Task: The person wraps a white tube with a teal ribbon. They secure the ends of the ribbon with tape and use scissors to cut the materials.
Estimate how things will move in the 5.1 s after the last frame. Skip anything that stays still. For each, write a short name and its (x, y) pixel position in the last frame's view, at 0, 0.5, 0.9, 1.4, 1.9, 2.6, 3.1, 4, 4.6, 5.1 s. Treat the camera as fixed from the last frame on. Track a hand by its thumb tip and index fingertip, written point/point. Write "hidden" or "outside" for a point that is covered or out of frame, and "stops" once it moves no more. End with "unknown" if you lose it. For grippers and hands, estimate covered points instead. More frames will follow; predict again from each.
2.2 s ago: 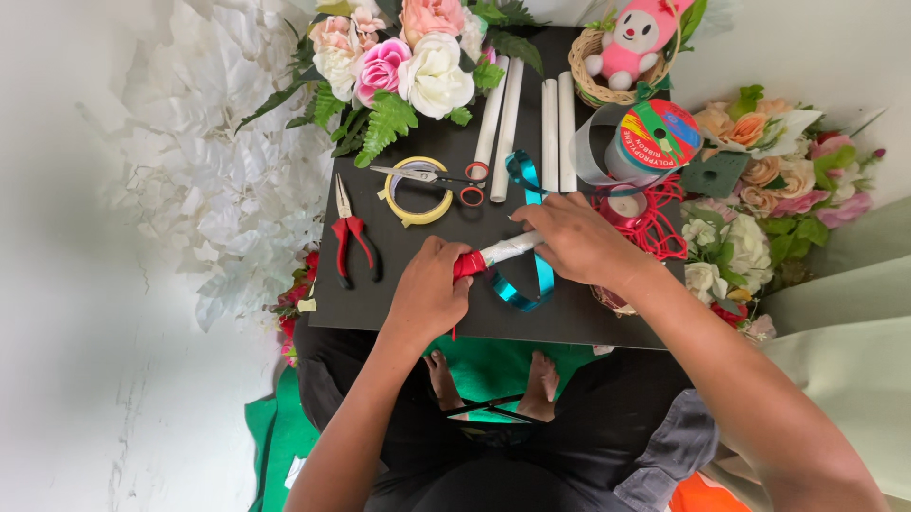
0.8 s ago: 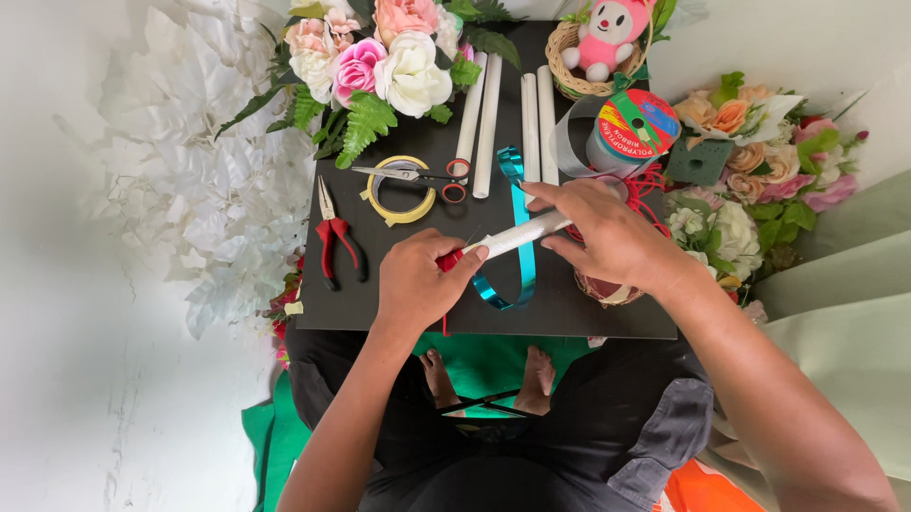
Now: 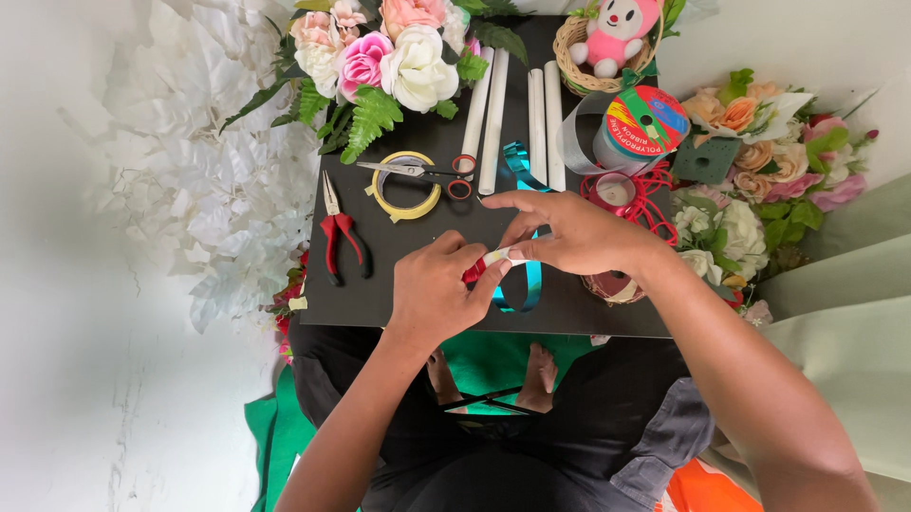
white tube with red-wrapped end: (518, 253) (521, 257) (524, 261) (520, 263) (519, 263) (523, 265) (525, 267) (523, 268) (539, 271) (545, 273)
left hand: (500, 263)/(482, 258) (506, 272)/(487, 261) (511, 275)/(491, 262) (505, 275)/(490, 265) (501, 269)/(489, 262) (499, 271)/(489, 264) (500, 272)/(488, 267) (501, 272)/(490, 265) (511, 280)/(498, 270) (516, 286)/(502, 277)
right hand: (517, 255)/(485, 205) (522, 261)/(486, 211) (524, 263)/(486, 216) (521, 265)/(484, 220) (521, 264)/(486, 221) (517, 257)/(517, 260) (510, 260)/(510, 267) (510, 258)/(506, 263) (517, 273)/(506, 257) (523, 280)/(499, 270)

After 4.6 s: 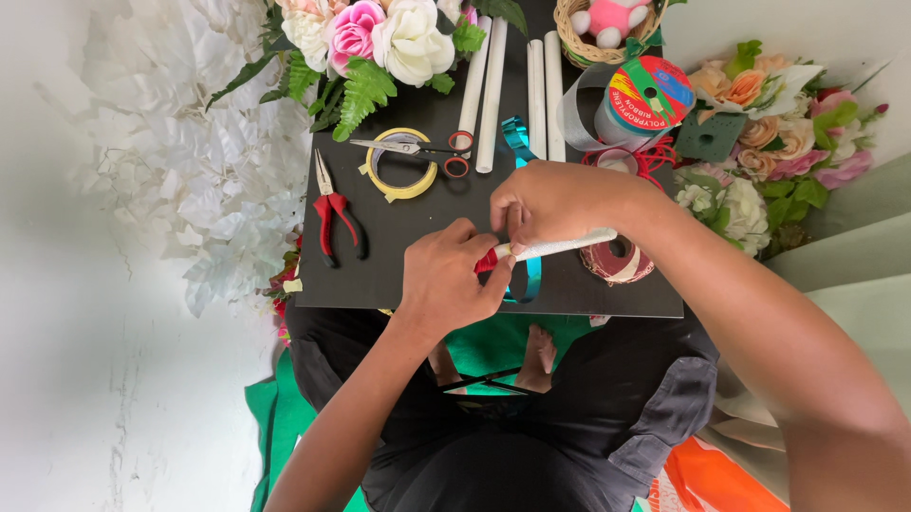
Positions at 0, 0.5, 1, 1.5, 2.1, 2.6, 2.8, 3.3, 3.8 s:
white tube with red-wrapped end: (538, 249) (544, 251) (545, 241) (539, 236) (499, 197) (485, 192) (490, 192) stops
shiny teal ribbon: (534, 267) (534, 267) (534, 267) (534, 267) (534, 267) (533, 200) (533, 194) (525, 214) (516, 211)
left hand: (509, 259)/(496, 248) (514, 265)/(500, 255) (512, 257)/(497, 248) (506, 251)/(492, 241) (456, 216)/(461, 234) (453, 214)/(458, 222) (455, 221)/(452, 224) (468, 232)/(460, 234) (458, 223)/(461, 234)
right hand: (515, 252)/(504, 235) (521, 259)/(497, 249) (516, 251)/(489, 237) (517, 252)/(486, 234) (522, 216)/(525, 200) (491, 257)/(490, 243) (500, 242)/(497, 238) (500, 223)/(495, 225) (505, 217)/(503, 211)

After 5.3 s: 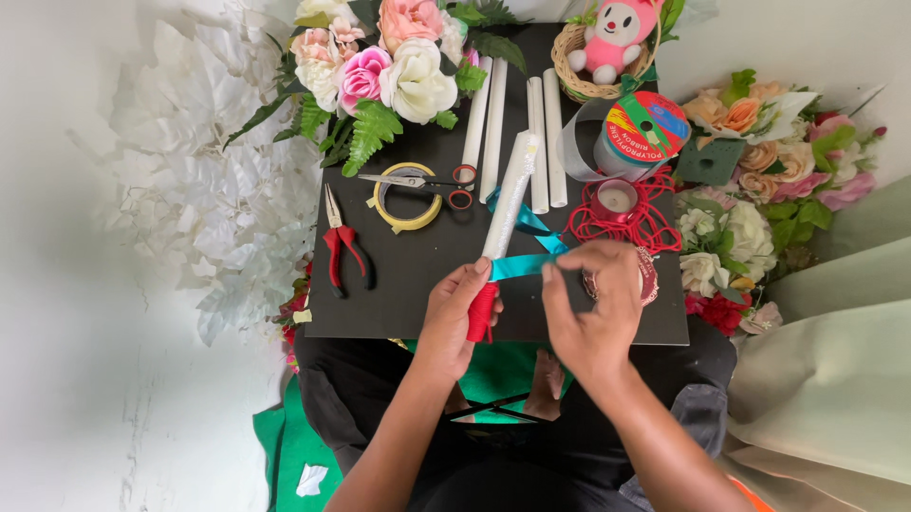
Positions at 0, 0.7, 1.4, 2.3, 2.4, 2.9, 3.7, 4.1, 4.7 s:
white tube with red-wrapped end: (500, 233) (535, 267) (613, 284) (635, 281) (633, 281) (614, 287) (581, 281) (580, 290) (588, 291)
shiny teal ribbon: (549, 246) (592, 240) (594, 250) (584, 259) (585, 257) (592, 257) (574, 253) stops
left hand: (489, 260)/(492, 281) (532, 306)/(541, 316) (559, 308)/(559, 337) (591, 278)/(581, 310) (594, 277)/(574, 310) (590, 273)/(581, 301) (581, 270)/(565, 299) (576, 269)/(567, 284) (583, 273)/(571, 283)
right hand: (551, 265)/(561, 259) (546, 345)/(559, 298) (631, 364)/(625, 312) (642, 345)/(652, 305) (635, 346)/(650, 306) (610, 339)/(635, 308) (575, 340)/(597, 309) (561, 357)/(607, 311) (590, 345)/(582, 337)

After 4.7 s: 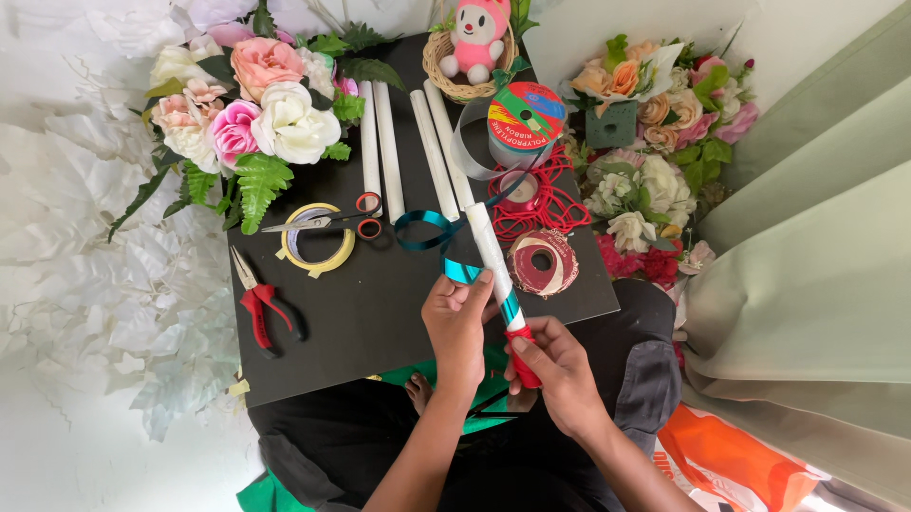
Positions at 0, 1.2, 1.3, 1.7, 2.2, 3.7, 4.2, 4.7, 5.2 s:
white tube with red-wrapped end: (503, 289) (465, 326) (453, 338) (424, 364) (406, 353) (380, 338) (389, 357) (405, 343) (414, 323)
shiny teal ribbon: (454, 267) (436, 277) (431, 283) (418, 312) (431, 211) (429, 294) (417, 308) (415, 299) (424, 284)
left hand: (489, 274)/(483, 287) (483, 316)/(455, 316) (471, 336)/(445, 329) (439, 371)/(420, 357) (425, 358)/(401, 349) (400, 339)/(375, 333) (412, 342)/(396, 334) (391, 317)/(414, 319) (429, 351)/(421, 329)
right hand: (518, 340)/(511, 334) (498, 300)/(500, 278) (489, 258)/(468, 246) (413, 302)/(381, 318) (431, 322)/(430, 322) (431, 308)/(446, 288) (418, 308)/(417, 297) (419, 295)/(415, 286) (430, 284)/(425, 271)

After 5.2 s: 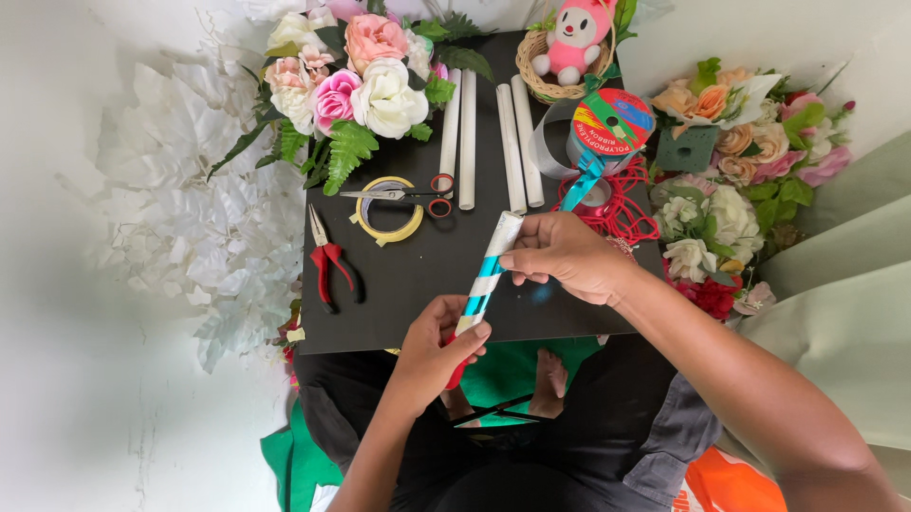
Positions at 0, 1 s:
white tube with red-wrapped end: (477, 302) (441, 290)
left hand: (488, 331)/(478, 310) (446, 304)/(447, 326)
right hand: (501, 266)/(496, 254) (505, 253)/(515, 258)

